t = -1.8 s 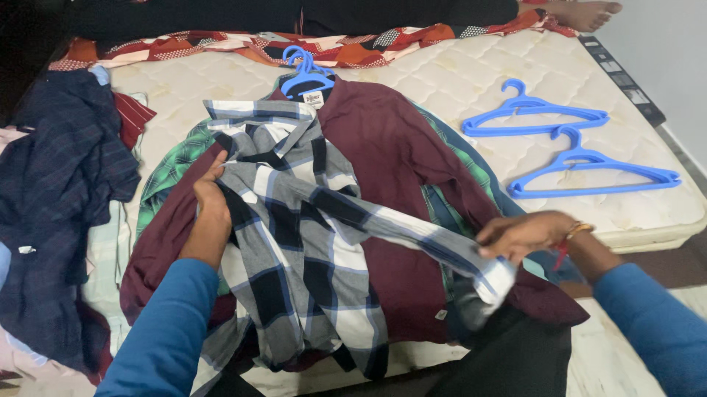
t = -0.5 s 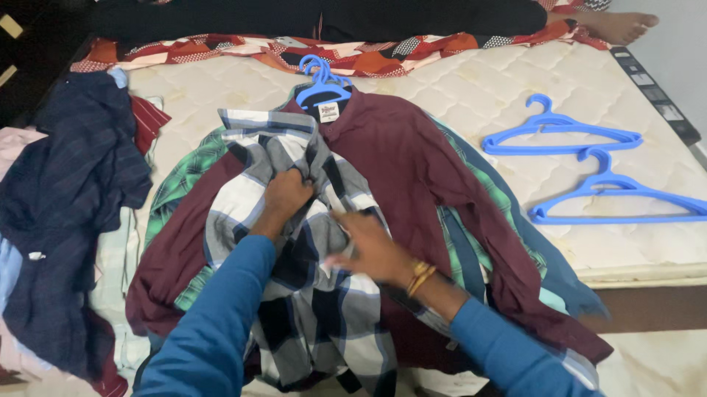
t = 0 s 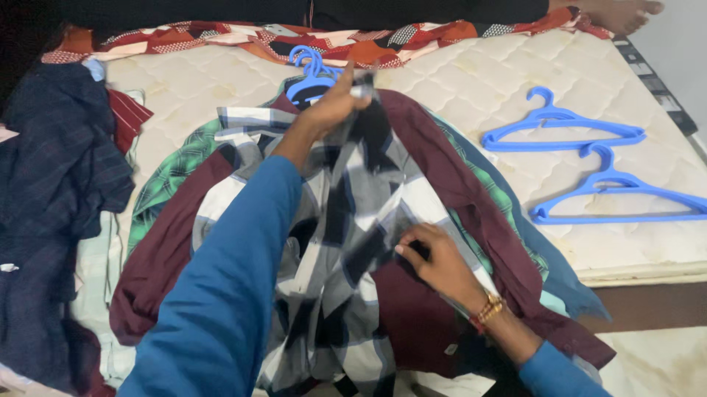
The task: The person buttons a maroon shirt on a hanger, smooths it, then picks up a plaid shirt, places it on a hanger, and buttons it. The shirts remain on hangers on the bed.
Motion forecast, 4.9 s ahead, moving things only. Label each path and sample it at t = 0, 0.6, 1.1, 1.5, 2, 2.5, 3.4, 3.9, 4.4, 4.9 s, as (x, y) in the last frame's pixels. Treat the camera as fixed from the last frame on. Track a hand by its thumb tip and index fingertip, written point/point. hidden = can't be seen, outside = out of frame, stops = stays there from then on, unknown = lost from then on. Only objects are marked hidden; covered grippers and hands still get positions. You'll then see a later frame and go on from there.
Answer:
grey, black and white plaid shirt: (326, 237) (319, 233) (333, 242) (335, 245) (339, 244) (342, 245) (352, 254) stops
blue plastic hanger: (558, 122) (558, 122) (558, 122) (558, 122) (558, 122) (558, 122) (558, 122) (571, 117) (577, 114) (611, 89)
left hand: (365, 99)/(355, 71) (281, 199)/(283, 185) (220, 233)/(214, 211) (254, 248)/(210, 209) (258, 293)/(270, 276) (280, 199)/(270, 170) (514, 177)/(516, 151) (503, 150)/(505, 137) (512, 140)/(507, 139) (519, 134)/(520, 125)
right hand: (398, 250)/(403, 244) (310, 327)/(298, 314) (495, 296)/(496, 285) (423, 277)/(415, 239) (465, 235)/(467, 230) (436, 203)/(451, 151) (564, 195)/(574, 179) (566, 185)/(571, 182) (569, 201)/(570, 204) (591, 215)/(593, 213)

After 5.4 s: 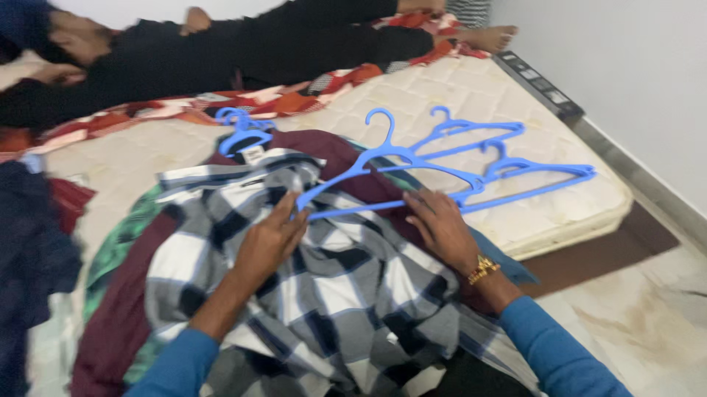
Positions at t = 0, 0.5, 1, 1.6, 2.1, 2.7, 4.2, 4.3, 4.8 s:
grey, black and white plaid shirt: (309, 270) (309, 270) (309, 270) (277, 283) (277, 291) (286, 293) (312, 287) (318, 289) (310, 278)
blue plastic hanger: (389, 168) (333, 202) (291, 196) (269, 192) (268, 194) (260, 179) (260, 195) (260, 198) (241, 179)
left hand: (305, 229)/(307, 214) (233, 276)/(209, 244) (227, 300)/(207, 273) (179, 243)/(155, 235) (180, 216)/(170, 216) (247, 263)/(238, 267) (228, 209)/(221, 200) (260, 226)/(257, 212) (263, 218)/(261, 212)
right hand: (409, 220)/(405, 195) (355, 245)/(338, 233) (310, 229)/(301, 223) (291, 226)/(275, 219) (294, 228)/(277, 220) (283, 221)/(266, 211) (315, 145)/(323, 141) (311, 146)/(317, 143) (311, 141)/(312, 134)

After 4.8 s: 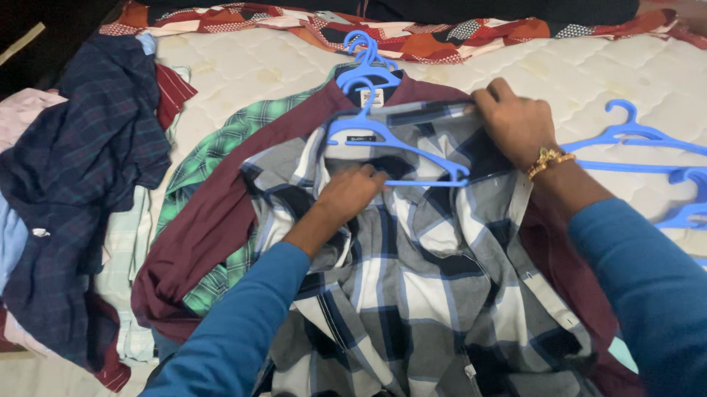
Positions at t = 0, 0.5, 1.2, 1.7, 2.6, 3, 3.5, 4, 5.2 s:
grey, black and white plaid shirt: (398, 265) (402, 257) (385, 255) (384, 262) (376, 268) (376, 262) (380, 264) (381, 265) (382, 256)
blue plastic hanger: (367, 137) (370, 139) (381, 110) (384, 126) stops
left hand: (378, 190)/(377, 182) (393, 184)/(388, 175) (394, 160)/(393, 153) (359, 242)/(345, 236) (361, 224)/(340, 236) (357, 175)/(345, 176) (368, 186)/(365, 183) (379, 188)/(374, 188) (380, 189)/(382, 188)
right hand: (477, 112)/(479, 102) (463, 102)/(479, 99) (417, 143)/(420, 138) (383, 193)/(392, 176) (402, 191)/(401, 195) (391, 204)/(395, 198) (409, 192)/(409, 191) (406, 200)/(410, 194) (395, 190)/(389, 186)

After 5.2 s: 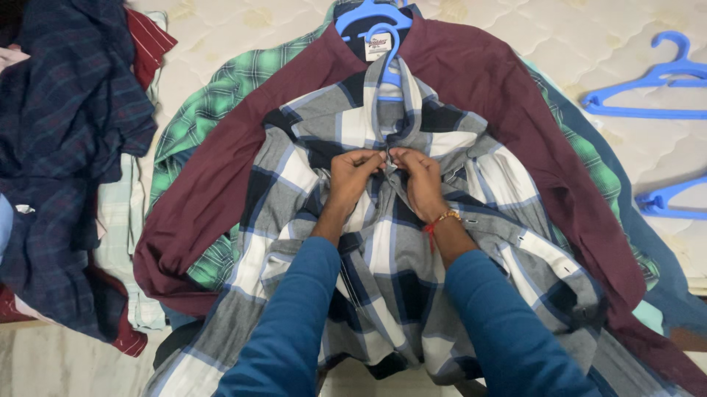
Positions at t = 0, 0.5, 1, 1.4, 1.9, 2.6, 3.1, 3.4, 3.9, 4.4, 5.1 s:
grey, black and white plaid shirt: (387, 226) (385, 224) (382, 225) (383, 226) (383, 238) (386, 250) (385, 245) (386, 243) stops
left hand: (383, 155)/(385, 155) (380, 158)/(384, 156) (378, 152)/(379, 161) (379, 155)/(379, 158) (371, 188)/(362, 174) (377, 214)/(374, 204) (384, 189)/(372, 185) (381, 188)/(380, 185) stops
right hand: (399, 155)/(393, 151) (389, 155)/(387, 155) (387, 157)/(384, 158) (389, 155)/(386, 154) (384, 180)/(388, 161) (398, 187)/(401, 185) (394, 190)/(392, 187) (392, 185)/(386, 183) (390, 189)/(386, 185) (386, 189)/(384, 186) (380, 194)/(385, 189)

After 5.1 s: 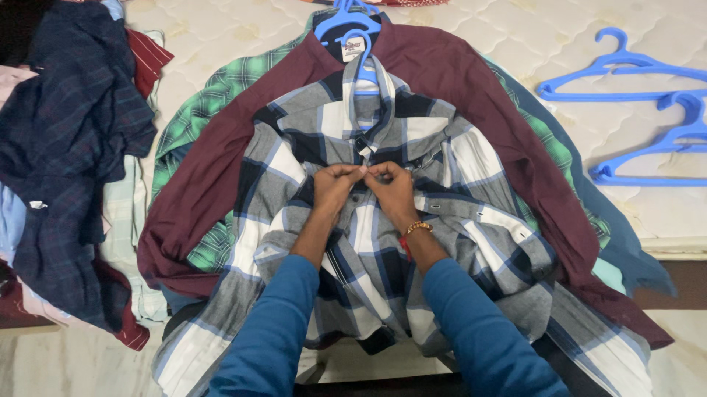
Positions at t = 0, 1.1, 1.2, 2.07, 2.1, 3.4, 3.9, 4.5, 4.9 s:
left hand: (362, 170)/(362, 169) (359, 173)/(363, 172) (359, 172)/(363, 171) (361, 182)/(358, 175) (361, 182)/(357, 175) (365, 181)/(361, 178) (362, 183)/(358, 178) (359, 177)/(357, 174) (329, 168)/(328, 156)
right hand: (364, 176)/(369, 172) (365, 178)/(368, 173) (365, 177)/(368, 175) (367, 176)/(365, 178) (367, 177)/(366, 177) (370, 176)/(367, 175) (368, 175)/(365, 175) (372, 174)/(367, 172) (380, 196)/(382, 193)

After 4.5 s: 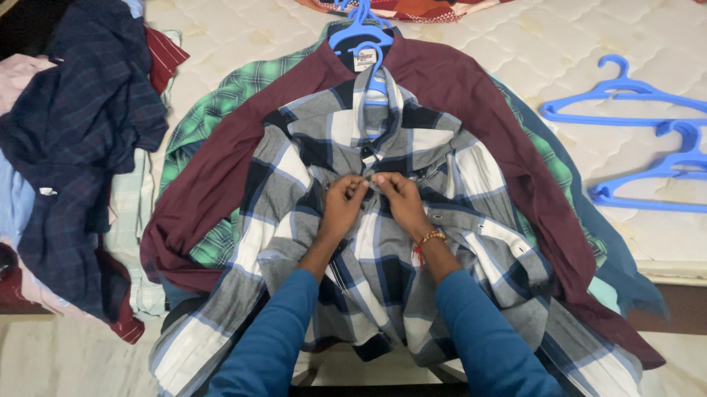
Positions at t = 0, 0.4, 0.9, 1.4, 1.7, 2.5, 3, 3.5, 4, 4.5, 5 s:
grey, black and white plaid shirt: (376, 227) (371, 223) (375, 216) (380, 209) (380, 215) (381, 216) (380, 207) (375, 190) (375, 195) (377, 202) (374, 210)
blue plastic hanger: (377, 90) (377, 90) (380, 86) (388, 78) (397, 86) (402, 82) (398, 56) (370, 3) (371, 22) (385, 44) (376, 90)
left hand: (366, 183)/(364, 180) (339, 173)/(338, 161) (321, 134)/(320, 83) (319, 121)/(307, 104) (312, 119)/(312, 103) (274, 110)/(256, 108) (292, 74)/(283, 56) (307, 39)/(290, 24) (313, 58)/(293, 42) (302, 60)/(280, 72) (298, 121)/(290, 107)
right hand: (379, 181)/(374, 179) (386, 203)/(387, 200) (416, 134)/(418, 101) (439, 129)/(458, 104) (424, 56)/(417, 49) (433, 32)/(435, 27) (426, 2)/(434, 2) (429, 40)/(432, 25) (497, 70)/(494, 85) (493, 83)/(490, 94) (473, 127)/(473, 98)

